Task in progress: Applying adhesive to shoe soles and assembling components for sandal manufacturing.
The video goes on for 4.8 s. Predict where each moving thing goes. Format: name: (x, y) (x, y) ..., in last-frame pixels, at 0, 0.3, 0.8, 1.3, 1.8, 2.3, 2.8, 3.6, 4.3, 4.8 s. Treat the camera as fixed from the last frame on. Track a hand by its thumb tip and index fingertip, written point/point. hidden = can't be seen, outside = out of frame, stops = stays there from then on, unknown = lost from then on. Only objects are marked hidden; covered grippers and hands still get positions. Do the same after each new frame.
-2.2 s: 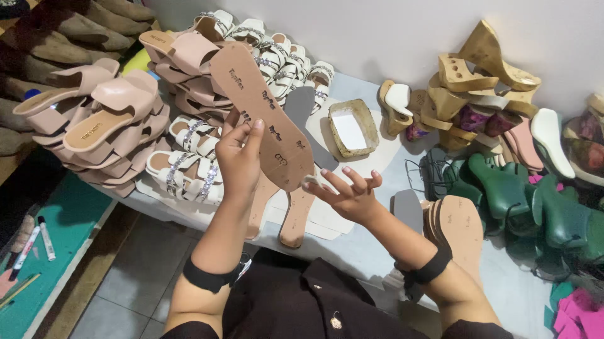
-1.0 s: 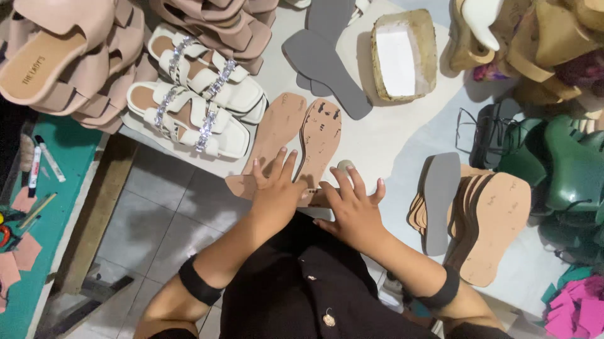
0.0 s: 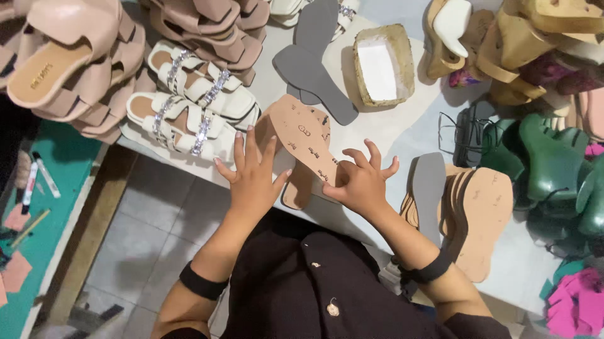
tan insole with dark scribbles: (306, 139) (295, 135) (261, 147) (259, 147) (267, 141) stops
tan insole with grey backing: (428, 196) (428, 196) (428, 196) (428, 196) (428, 196) (428, 196) (428, 196) (428, 196) (434, 185) (319, 179)
left hand: (289, 175)/(273, 141) (257, 168)/(248, 133) (238, 186)/(239, 159) (247, 200)/(246, 173) (249, 197)/(245, 172) (251, 199)/(247, 172) (247, 202)/(255, 183) (383, 219)/(396, 204) (386, 216)/(385, 192) (337, 225)/(339, 197)
right hand: (328, 186)/(341, 180) (294, 171)/(317, 162) (248, 177)/(275, 176) (254, 195)/(270, 183) (254, 198)/(273, 181) (254, 193)/(276, 174) (307, 197)/(321, 174) (419, 231)/(445, 218) (448, 231)/(450, 227) (372, 220)/(355, 215)

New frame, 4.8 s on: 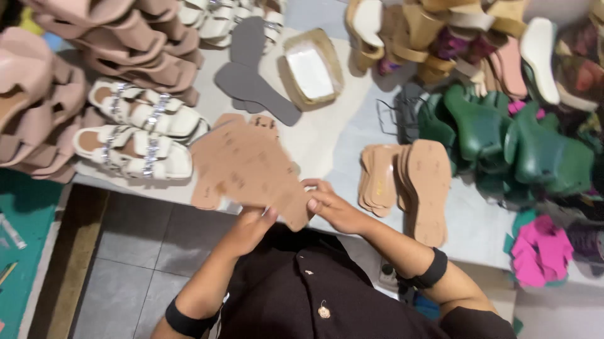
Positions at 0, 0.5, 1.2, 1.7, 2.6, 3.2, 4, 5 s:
small round glue sponge: (285, 169) (289, 172) (298, 161) (310, 69) (315, 55) (259, 69) (262, 62) (255, 58)
tan insole with grey backing: (253, 171) (171, 164) (166, 131) (221, 108) (230, 97) (242, 123) (245, 117) (239, 105)
left hand: (275, 210)/(278, 185) (179, 194)/(170, 209) (155, 168)/(154, 177) (210, 142)/(209, 144) (229, 124)/(224, 128) (219, 155)/(216, 160) (216, 150)/(212, 152) (213, 137)/(211, 141)
right hand: (310, 200)/(299, 201) (294, 184)/(289, 163) (304, 168)/(303, 161) (317, 77)/(317, 67) (320, 65)/(319, 55) (275, 79)/(259, 76) (282, 71)/(264, 60) (273, 67)/(254, 56)

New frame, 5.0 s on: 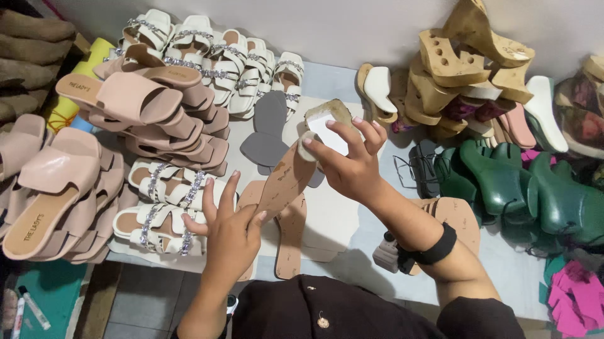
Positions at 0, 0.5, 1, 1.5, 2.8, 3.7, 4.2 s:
small round glue sponge: (309, 147) (316, 156) (319, 142) (308, 153) (299, 164) (300, 173) (299, 199)
tan insole with grey backing: (286, 181) (269, 163) (285, 160) (280, 146) (261, 133) (264, 132) (230, 128)
left hand: (264, 216)/(260, 217) (252, 203)/(245, 212) (270, 202)/(263, 206) (275, 192)/(272, 192) (278, 178)/(273, 174) (279, 178)/(274, 176) (256, 173)/(251, 170)
right hand: (322, 151)/(307, 145) (326, 164)/(316, 155) (335, 147)/(321, 136) (320, 161)/(311, 152) (307, 167)/(299, 163) (307, 174)/(299, 172) (307, 199)/(297, 198)

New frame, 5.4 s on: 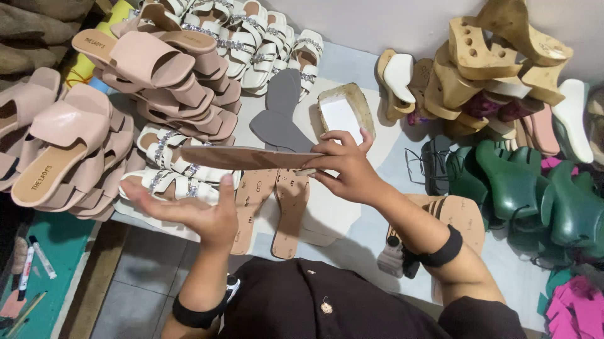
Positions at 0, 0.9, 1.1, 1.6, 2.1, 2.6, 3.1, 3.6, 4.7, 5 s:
small round glue sponge: (306, 171) (346, 123) (347, 126) (342, 134) (359, 114) (319, 194) (303, 207) (341, 174) (312, 160) (337, 159)
tan insole with grey backing: (253, 158) (262, 173) (255, 169) (262, 172) (291, 175) (299, 209) (284, 220) (284, 203) (270, 185) (267, 184)
left hand: (228, 175)/(148, 181) (260, 179)/(251, 178) (252, 175)/(244, 178) (260, 175)/(252, 178) (286, 173)/(279, 177) (294, 208)/(288, 207) (276, 227)/(273, 224) (265, 217)/(260, 211) (263, 197)/(259, 193) (260, 186)/(257, 184)
right hand: (315, 178)/(307, 170) (348, 129)/(348, 124) (350, 133)/(350, 127) (346, 138)/(345, 132) (361, 122)/(362, 110) (323, 200)/(312, 208) (304, 212)/(300, 213) (347, 175)/(339, 179) (327, 167)/(314, 161) (348, 172)/(340, 161)

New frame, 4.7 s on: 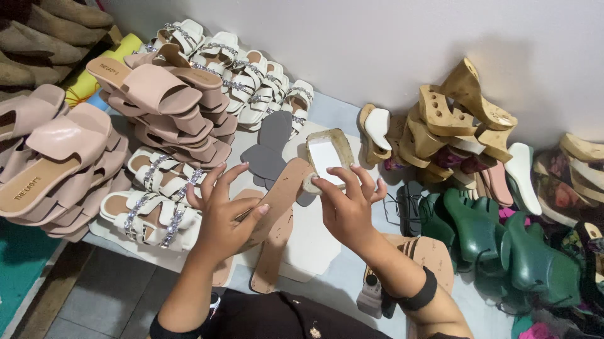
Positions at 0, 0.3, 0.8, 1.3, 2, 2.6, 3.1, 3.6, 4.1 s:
small round glue sponge: (312, 183) (337, 182) (312, 173) (291, 209) (293, 194) (291, 218) (311, 236) (322, 244) (322, 244)
tan insole with grey backing: (274, 202) (273, 200) (286, 189) (287, 169) (274, 180) (255, 160) (221, 155) (277, 227) (244, 270)
left hand: (267, 213)/(262, 210) (266, 202)/(262, 200) (279, 196)/(274, 195) (274, 183)/(268, 185) (262, 173)/(261, 177) (242, 158)/(249, 157) (211, 159)/(221, 156) (264, 232)/(260, 232) (280, 261)/(282, 253)
right hand: (325, 190)/(315, 183) (345, 194)/(340, 182) (324, 182)/(312, 175) (305, 209)/(293, 210) (301, 195)/(295, 196) (300, 219)/(292, 220) (320, 243)/(312, 235) (330, 237)/(335, 213) (298, 281)/(287, 250)

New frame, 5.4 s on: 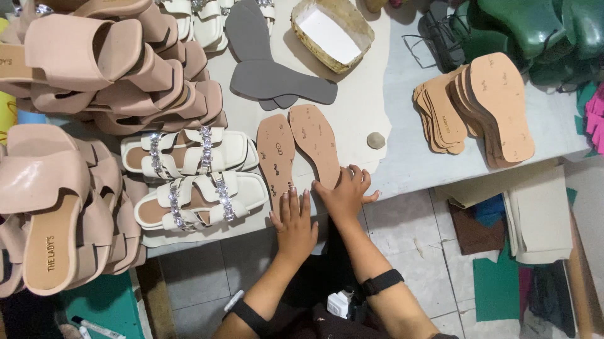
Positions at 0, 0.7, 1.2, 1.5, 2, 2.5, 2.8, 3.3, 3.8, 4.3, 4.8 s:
tan insole with grey backing: (317, 146) (319, 145) (315, 161) stops
tan insole with faint marks: (501, 105) (501, 105) (501, 105) (501, 105) (476, 114) (480, 114) (479, 112) (484, 113) (477, 106) (416, 155) (347, 199)
left hand: (317, 225)/(305, 192) (311, 225)/(301, 195) (326, 215)/(320, 179) (360, 185)/(357, 151) (461, 149)/(460, 116) (468, 144)/(470, 115) (464, 148)/(462, 123) (450, 157)/(441, 135) (433, 174)/(420, 152) (426, 186)/(402, 175) (349, 209)/(335, 205)
right hand: (314, 187)/(340, 171) (317, 184)/(341, 172) (372, 172)/(387, 148) (444, 154)/(463, 133) (473, 150)/(501, 120) (478, 150)/(503, 124) (478, 150)/(500, 125) (495, 151)/(516, 120) (487, 141)/(513, 103) (446, 183)/(455, 140) (395, 161)/(385, 144)

